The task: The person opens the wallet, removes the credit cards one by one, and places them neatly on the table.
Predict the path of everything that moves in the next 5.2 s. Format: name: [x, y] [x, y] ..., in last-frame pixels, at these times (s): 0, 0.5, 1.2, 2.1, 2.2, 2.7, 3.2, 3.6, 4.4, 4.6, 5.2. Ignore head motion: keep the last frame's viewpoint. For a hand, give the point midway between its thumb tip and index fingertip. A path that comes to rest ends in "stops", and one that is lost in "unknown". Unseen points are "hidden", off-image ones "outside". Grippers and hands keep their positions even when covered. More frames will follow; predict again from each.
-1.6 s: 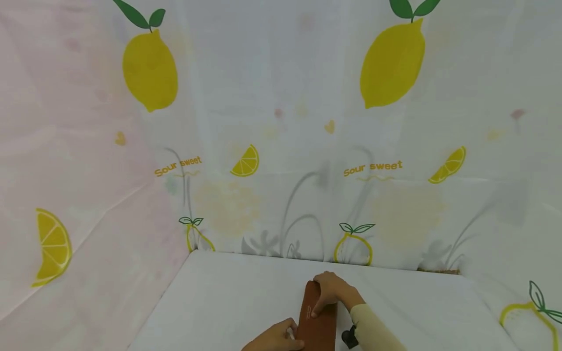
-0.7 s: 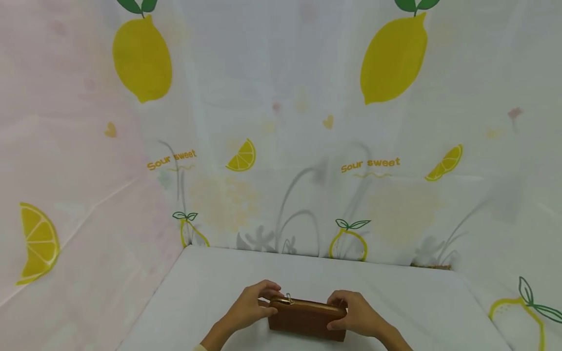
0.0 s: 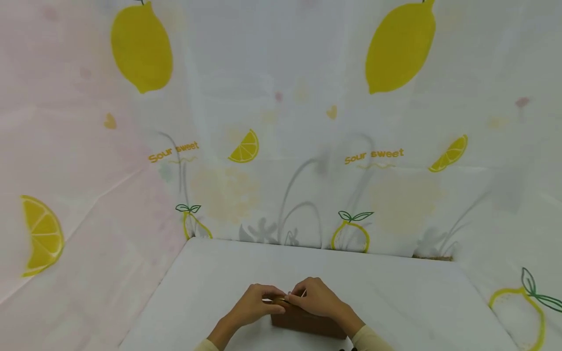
right hand: [283, 302] [286, 296] [295, 297] [336, 305] [340, 306] [351, 325] unknown

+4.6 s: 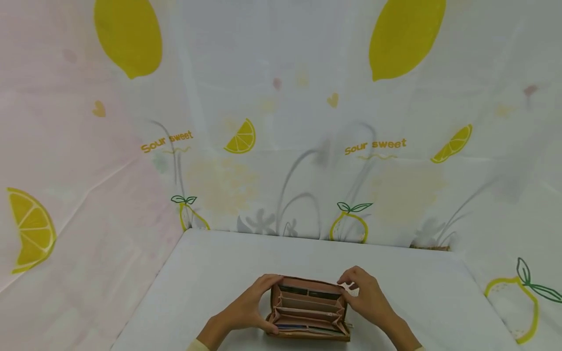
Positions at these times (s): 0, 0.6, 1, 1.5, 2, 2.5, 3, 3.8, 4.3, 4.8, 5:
black VIP card: hidden hidden hidden hidden [314, 286] [316, 285] [316, 284] [313, 286] [317, 281] [331, 277] [341, 277]
right hand: [332, 291] [304, 291] [304, 291] [303, 292] [308, 287] [317, 287] [318, 282] [319, 285] [324, 273] [340, 271] [350, 271]

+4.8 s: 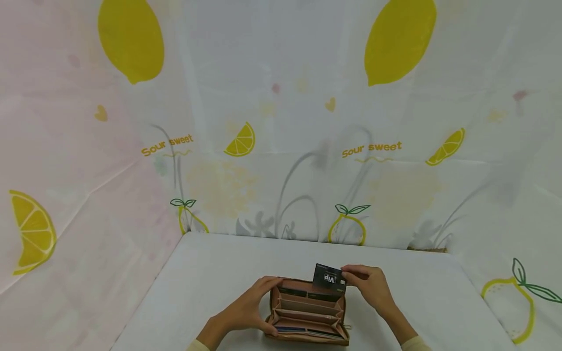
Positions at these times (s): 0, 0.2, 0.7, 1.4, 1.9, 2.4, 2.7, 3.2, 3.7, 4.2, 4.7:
black VIP card: [329, 278] [339, 278] [361, 286] [362, 297] stops
right hand: [338, 273] [348, 272] [366, 279] [363, 293] [359, 287] [307, 280] [294, 290] stops

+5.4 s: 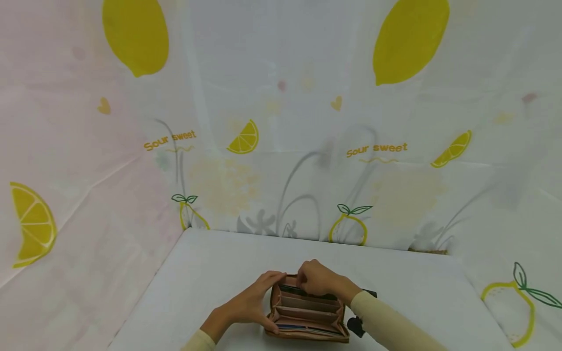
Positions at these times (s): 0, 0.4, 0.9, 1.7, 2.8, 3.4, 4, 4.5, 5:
black VIP card: [292, 289] [293, 289] [294, 288] [294, 288] [294, 286] [297, 279] [306, 274] [331, 270] [365, 278]
right hand: [293, 288] [292, 290] [294, 291] [292, 289] [295, 282] [299, 275] [310, 268] [336, 263] [369, 269]

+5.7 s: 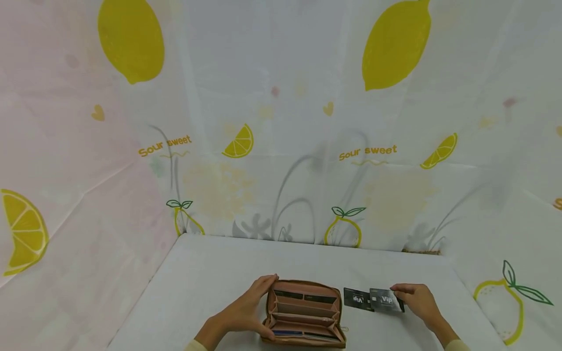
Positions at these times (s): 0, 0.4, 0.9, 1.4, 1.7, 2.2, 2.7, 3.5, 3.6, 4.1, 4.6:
right hand: [389, 292] [391, 298] [385, 296] [382, 298] [374, 292] [322, 287] [313, 299] stops

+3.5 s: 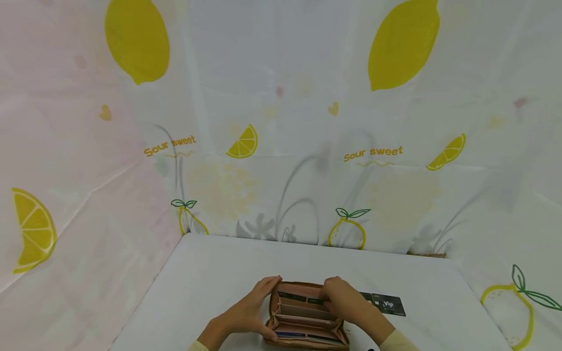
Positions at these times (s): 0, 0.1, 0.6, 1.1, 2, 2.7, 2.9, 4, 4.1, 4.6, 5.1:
black VIP card: [317, 301] [317, 301] [316, 302] [317, 301] [322, 295] [322, 296] [325, 286] [373, 284] [387, 289] [422, 310] [426, 312]
right hand: [320, 307] [320, 307] [315, 303] [317, 304] [314, 293] [324, 290] [326, 281] [377, 276] [390, 281] [421, 302] [425, 305]

